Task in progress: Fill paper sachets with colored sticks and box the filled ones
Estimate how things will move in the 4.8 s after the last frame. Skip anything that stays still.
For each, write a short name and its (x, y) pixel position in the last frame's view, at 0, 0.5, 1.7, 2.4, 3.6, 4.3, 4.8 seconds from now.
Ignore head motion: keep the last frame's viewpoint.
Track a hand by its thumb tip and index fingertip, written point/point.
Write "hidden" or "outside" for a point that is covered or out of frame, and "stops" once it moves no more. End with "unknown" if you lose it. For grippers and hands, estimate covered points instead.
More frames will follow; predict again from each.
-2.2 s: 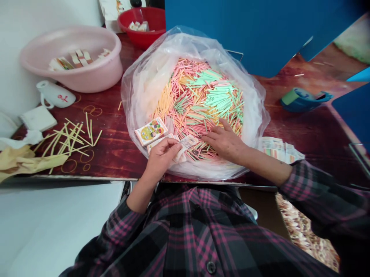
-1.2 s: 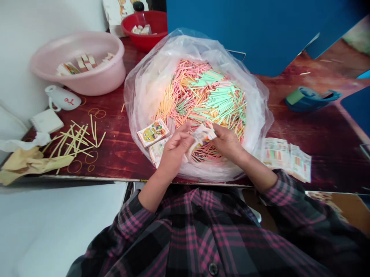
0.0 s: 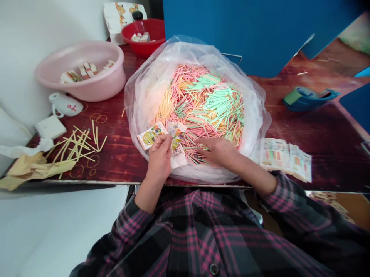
printed paper sachet: (175, 136) (181, 141) (196, 146) (202, 149) (251, 144) (267, 149) (277, 152)
printed paper sachet: hidden hidden hidden hidden hidden (174, 151) (196, 141)
small bunch of colored sticks: (203, 147) (204, 140) hidden (218, 137) hidden hidden hidden
left hand: (171, 135)/(168, 139) (178, 138)/(172, 139) (194, 145)/(186, 145) (200, 147)/(194, 147) (186, 151)/(186, 143) (168, 147)/(168, 149) (195, 145)/(187, 126)
right hand: (197, 149)/(194, 142) (193, 140)/(196, 144) (235, 100)/(218, 112) (214, 117)/(195, 127) (251, 136)/(245, 136) (246, 135)/(240, 135) (199, 138)/(201, 147)

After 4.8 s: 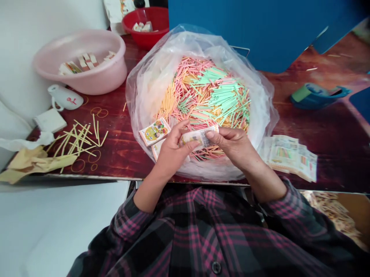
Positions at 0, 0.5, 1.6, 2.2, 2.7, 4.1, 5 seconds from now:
printed paper sachet: (200, 138) (212, 156) (234, 226) (254, 243) (245, 223) (202, 147) (207, 131)
small bunch of pink and yellow sticks: hidden hidden (212, 153) (209, 153) (219, 139) (227, 130) (229, 134)
left hand: (200, 142)/(191, 121) (211, 153)/(210, 152) (213, 174)/(212, 175) outside (234, 223)/(240, 234) (202, 144)/(192, 152) (195, 130)/(199, 125)
right hand: (205, 134)/(206, 144) (218, 135)/(222, 151) (215, 155)/(219, 154) (212, 154)/(216, 155) (214, 142)/(216, 150) (215, 128)/(219, 141) (206, 137)/(210, 142)

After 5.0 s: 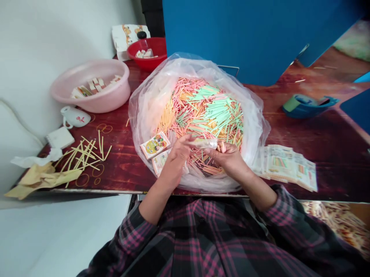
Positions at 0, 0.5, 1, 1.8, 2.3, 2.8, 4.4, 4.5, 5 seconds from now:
printed paper sachet: (203, 143) (199, 146) (199, 149) (189, 144) (198, 148) (196, 146) (199, 148) (199, 151) (218, 157)
small bunch of pink and yellow sticks: (223, 146) (230, 137) (224, 142) (214, 150) (226, 140) (222, 145) (224, 139) (228, 139) hidden
left hand: (189, 145)/(195, 139) (203, 154)/(202, 151) (196, 149)/(192, 141) (193, 143)/(188, 136) (200, 150)/(196, 141) (197, 147)/(195, 144) (198, 146)/(196, 151) (196, 148)/(191, 151) (212, 152)/(210, 155)
right hand: (201, 150)/(206, 154) (210, 140)/(206, 135) (204, 144)/(217, 152) (197, 151)/(206, 158) (207, 141)/(209, 148) (207, 146)/(212, 151) (211, 132)/(206, 130) (211, 136)/(207, 135) (196, 154)/(196, 155)

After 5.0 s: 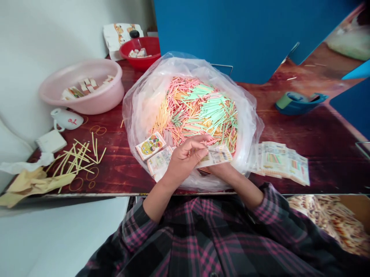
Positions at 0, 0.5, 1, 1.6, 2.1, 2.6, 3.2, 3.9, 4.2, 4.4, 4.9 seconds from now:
printed paper sachet: (214, 156) (206, 150) (207, 154) (197, 149) (194, 150) (202, 152) (203, 154) (204, 152) (196, 145) (200, 143) (222, 148)
small bunch of pink and yellow sticks: hidden hidden hidden (227, 148) (215, 155) (232, 136) (221, 140) hidden hidden hidden hidden
left hand: (208, 151)/(205, 154) (199, 148)/(198, 152) (200, 151)/(199, 154) (190, 148)/(190, 149) (190, 147)/(188, 149) (196, 148)/(193, 150) (198, 148)/(195, 152) (200, 148)/(196, 153) (193, 143)/(187, 144) (201, 147)/(191, 139) (192, 157)/(194, 152)

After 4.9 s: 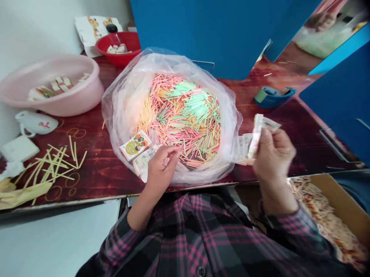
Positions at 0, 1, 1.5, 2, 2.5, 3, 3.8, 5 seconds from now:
printed paper sachet: (206, 143) (255, 149) stops
printed paper sachet: hidden (156, 160) (156, 160) (156, 160) (156, 160) (156, 160) (156, 160) (172, 162)
left hand: (176, 154)/(178, 149) (158, 159)/(156, 157) (153, 155)/(157, 156) (155, 159)/(156, 162) (152, 159)/(154, 162) (152, 158)/(154, 162) (156, 163)/(153, 159) (169, 161)/(164, 147)

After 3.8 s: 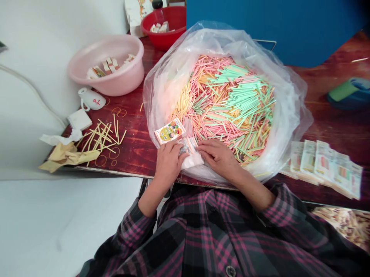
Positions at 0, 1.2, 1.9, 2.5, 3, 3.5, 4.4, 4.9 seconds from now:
printed paper sachet: (190, 149) (209, 155) (203, 149) (201, 142) (200, 142) (200, 143) (226, 141) (215, 133)
left hand: (187, 152)/(184, 146) (206, 152)/(201, 137) (196, 146)/(195, 150) (197, 141)/(192, 145) (197, 141)/(193, 146) (198, 142)/(193, 147) (220, 141)/(216, 147) (210, 132)/(205, 133)
right hand: (200, 152)/(194, 150) (215, 150)/(216, 155) (234, 144)/(226, 141) (219, 144)/(212, 142) (223, 158)/(215, 146) (223, 149)/(221, 148) (221, 141)/(216, 141) (223, 137)/(223, 144)

